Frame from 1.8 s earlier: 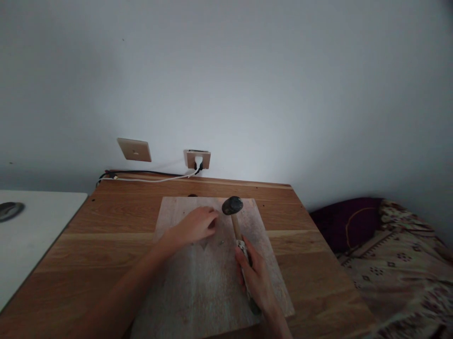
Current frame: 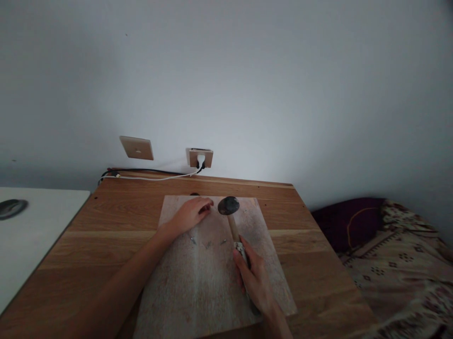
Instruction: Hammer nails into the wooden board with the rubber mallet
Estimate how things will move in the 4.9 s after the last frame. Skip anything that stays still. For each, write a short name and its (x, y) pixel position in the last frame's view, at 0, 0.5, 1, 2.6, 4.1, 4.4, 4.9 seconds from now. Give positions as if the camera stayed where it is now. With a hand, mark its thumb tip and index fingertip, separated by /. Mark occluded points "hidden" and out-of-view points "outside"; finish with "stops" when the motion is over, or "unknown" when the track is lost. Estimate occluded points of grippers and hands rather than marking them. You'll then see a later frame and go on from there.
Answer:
rubber mallet: (237, 240) (228, 241) (243, 240) (231, 242) (240, 241) (247, 245) (242, 246)
small metal nail: (224, 242) hidden hidden (204, 208) hidden hidden hidden
small metal nail: (207, 245) (207, 245) (207, 245) (207, 245) hidden (230, 255) (193, 206)
left hand: (206, 212)/(212, 208) (203, 212)/(213, 199) (214, 231)/(217, 225) (201, 211)/(205, 211) (210, 253)/(216, 251) (227, 263)/(225, 265) (191, 207)/(194, 206)
right hand: (234, 248)/(232, 239) (225, 249)/(224, 237) (239, 248)/(235, 241) (229, 253)/(227, 241) (236, 247)/(233, 247) (244, 252)/(241, 258) (240, 254)/(234, 252)

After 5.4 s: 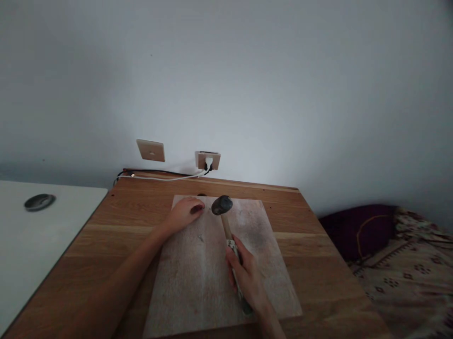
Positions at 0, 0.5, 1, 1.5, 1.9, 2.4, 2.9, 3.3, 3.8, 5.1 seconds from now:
rubber mallet: (230, 240) (219, 237) (225, 236) (229, 238) (226, 238) (215, 238) (220, 241) (252, 262) (240, 255) (232, 250)
pale wooden board: (220, 259) (220, 259) (220, 259) (220, 259) (220, 259) (220, 259) (220, 259) (220, 259) (220, 259) (291, 253)
small metal nail: (202, 239) (202, 239) (200, 238) (194, 203) (196, 206) (194, 205) hidden hidden hidden hidden
left hand: (200, 210)/(204, 211) (191, 212)/(197, 206) (197, 238)/(198, 238) (189, 208)/(190, 211) (191, 210)/(194, 213) (193, 211)/(198, 203) (194, 212)/(199, 203) (196, 213)/(199, 202) (197, 203)/(196, 194) (278, 311)/(279, 282)
right hand: (226, 246)/(223, 240) (215, 243)/(212, 233) (220, 241)/(217, 236) (224, 243)/(222, 238) (222, 244)/(219, 237) (210, 244)/(209, 233) (216, 249)/(213, 242) (242, 264)/(242, 261) (233, 274)/(238, 252) (353, 291)/(348, 275)

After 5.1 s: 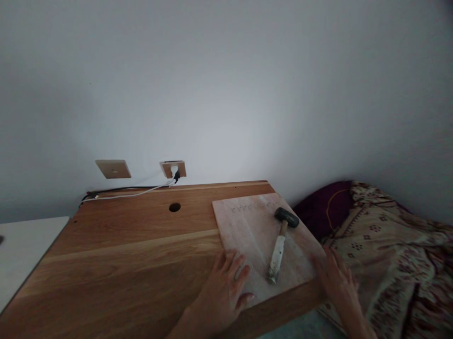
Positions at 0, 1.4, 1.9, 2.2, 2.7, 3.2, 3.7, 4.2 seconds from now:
pale wooden board: (263, 241) (192, 258) stops
left hand: (250, 297)/(250, 270) (162, 219)/(166, 219) (166, 212)/(164, 215) (171, 215)/(171, 218) (173, 213)/(171, 218) (176, 201)/(176, 210) (188, 209)/(184, 213) (186, 209)/(190, 215)
right hand: (317, 262)/(314, 249) (219, 204)/(213, 208) (209, 207)/(204, 211) (203, 209)/(199, 214) (194, 211)/(189, 213) (194, 212)/(189, 215) (210, 205)/(204, 206) (185, 213)/(178, 211)

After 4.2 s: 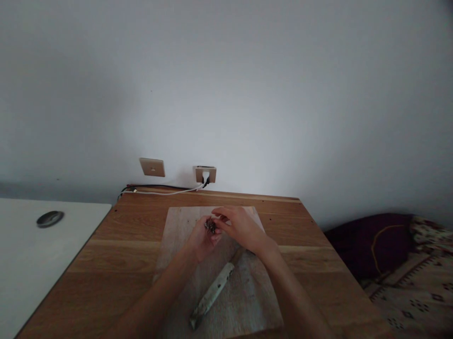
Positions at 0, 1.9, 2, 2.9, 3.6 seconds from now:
rubber mallet: (229, 266) (229, 266) (229, 266) (249, 274) (282, 279)
pale wooden board: (214, 267) (150, 253) (156, 253) (233, 271) (233, 271)
bunch of metal nails: (210, 226) (135, 233) (135, 233) (135, 233) hidden
left hand: (214, 216)/(217, 223) (69, 292)/(78, 277) (70, 301)/(89, 280) (210, 258)/(219, 248) (235, 240)/(236, 241)
right hand: (215, 221)/(209, 217) (200, 279)/(197, 265) (207, 276)/(205, 263) (236, 275)/(238, 276) (279, 281)/(280, 263)

